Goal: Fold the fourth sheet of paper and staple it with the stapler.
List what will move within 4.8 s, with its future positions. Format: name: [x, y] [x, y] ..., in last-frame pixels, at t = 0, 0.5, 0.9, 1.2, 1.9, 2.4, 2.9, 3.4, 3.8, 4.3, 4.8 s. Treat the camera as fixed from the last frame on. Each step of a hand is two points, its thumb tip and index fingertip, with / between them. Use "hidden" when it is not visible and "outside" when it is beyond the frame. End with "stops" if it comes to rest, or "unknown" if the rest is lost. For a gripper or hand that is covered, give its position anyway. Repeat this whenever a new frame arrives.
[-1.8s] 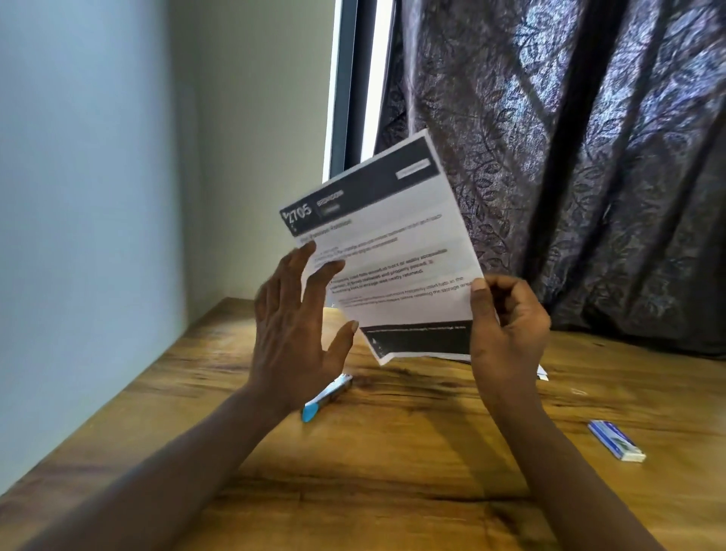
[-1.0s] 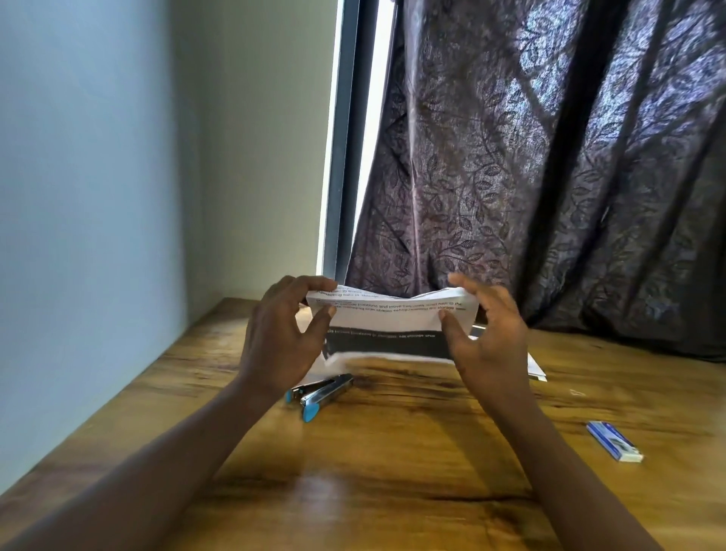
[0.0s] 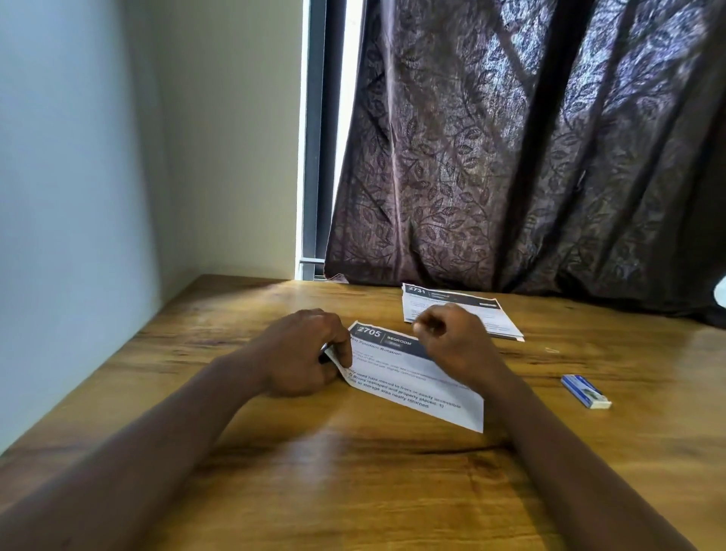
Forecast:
printed paper sheet numbered 2705: [411, 375] [396, 375] [395, 382] [393, 383] [392, 372] [393, 377] [402, 390] [396, 389] [389, 396] [387, 390] [396, 395]
silver stapler with blue tips: [308, 366] [308, 366] [308, 366] [308, 366] [308, 366] [308, 366] [308, 366] [308, 366] [308, 366] [308, 366] [266, 362]
left hand: [343, 369]/[349, 363] [363, 352]/[356, 352] [355, 368]/[347, 371] [382, 390]/[373, 401] [445, 440]/[426, 384] [370, 377]/[342, 377] [368, 375]/[350, 350] [363, 368]/[347, 338] [356, 354]/[330, 300] [350, 335]/[343, 292] [303, 339]/[287, 316]
right hand: [415, 325]/[414, 327] [378, 346]/[380, 333] [369, 351]/[363, 325] [369, 349]/[360, 334] [378, 349]/[372, 330] [376, 351]/[372, 334] [382, 345]/[407, 340] [377, 347]/[397, 341] [361, 352]/[384, 344] [369, 320]/[369, 311] [372, 326]/[365, 329]

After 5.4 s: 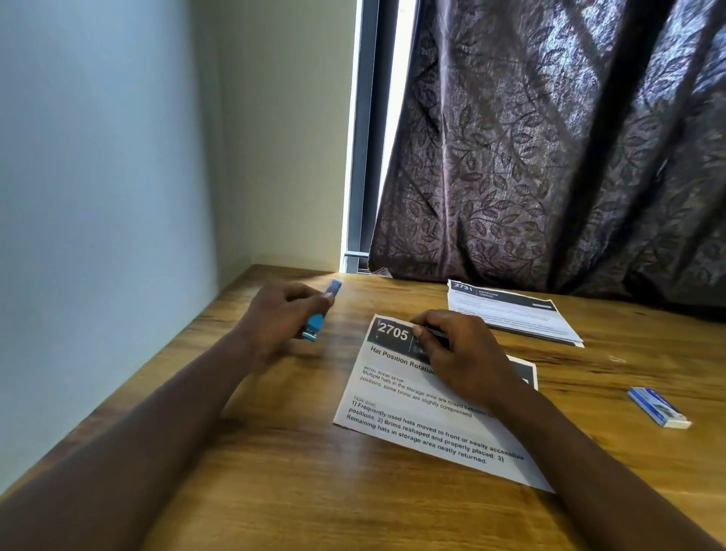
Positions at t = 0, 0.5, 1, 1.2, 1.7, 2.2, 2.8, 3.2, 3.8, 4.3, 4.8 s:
printed paper sheet numbered 2705: [438, 398] [437, 402] [437, 404] [436, 403] [437, 403] [435, 410] [444, 407] [420, 432] [424, 430] [436, 387] [467, 259]
silver stapler with blue tips: [320, 310] [344, 297] [361, 308] [361, 307] [367, 316] [373, 317] [381, 320] [373, 313] [345, 326] hidden hidden
left hand: [331, 299]/[331, 304] [344, 291]/[347, 294] [365, 301]/[365, 303] [363, 301]/[367, 305] [370, 313]/[373, 314] [377, 312]/[381, 317] [383, 316]/[391, 321] [377, 305]/[378, 311] [351, 322]/[342, 320] [397, 333]/[395, 332] [423, 239]/[422, 243]
right hand: [414, 326]/[407, 327] [398, 335]/[393, 330] [385, 348]/[384, 338] [385, 348]/[384, 337] [389, 347]/[384, 330] [371, 345]/[384, 348] [375, 350]/[379, 354] [384, 344]/[383, 344] [403, 351]/[394, 350] [438, 307]/[433, 306] [563, 330]/[580, 325]

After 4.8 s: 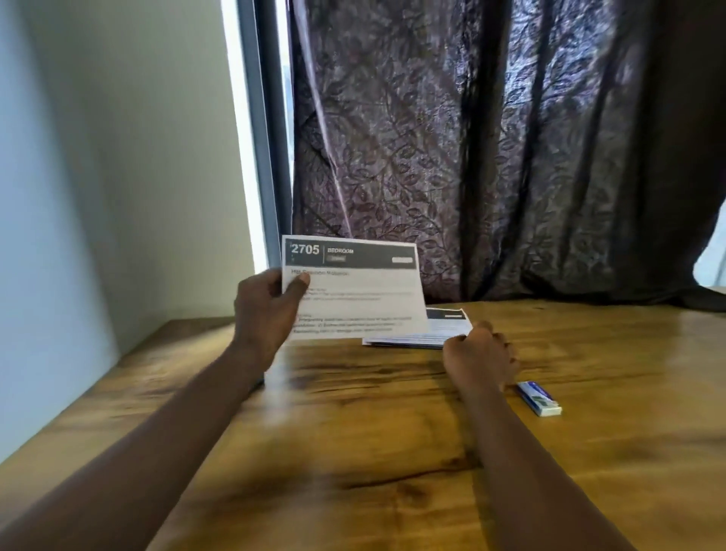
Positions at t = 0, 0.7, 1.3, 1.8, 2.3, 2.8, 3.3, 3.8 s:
printed paper sheet numbered 2705: [353, 287] [413, 324] stops
silver stapler with blue tips: hidden [235, 390] [235, 390] [235, 390] [235, 390] [235, 390] [322, 365] [470, 411]
left hand: [306, 275]/[307, 279] [383, 303]/[366, 320] [373, 341]/[364, 321] [373, 342]/[369, 326] [366, 349]/[356, 319] [255, 377]/[231, 359] [339, 366]/[322, 348] [497, 419]/[462, 395]
right hand: [458, 338]/[476, 330] [446, 349]/[472, 334] [450, 351]/[471, 335] [453, 350]/[469, 330] [423, 335]/[443, 313] [375, 404]/[391, 371] [442, 432]/[466, 423] [515, 429]/[533, 390]

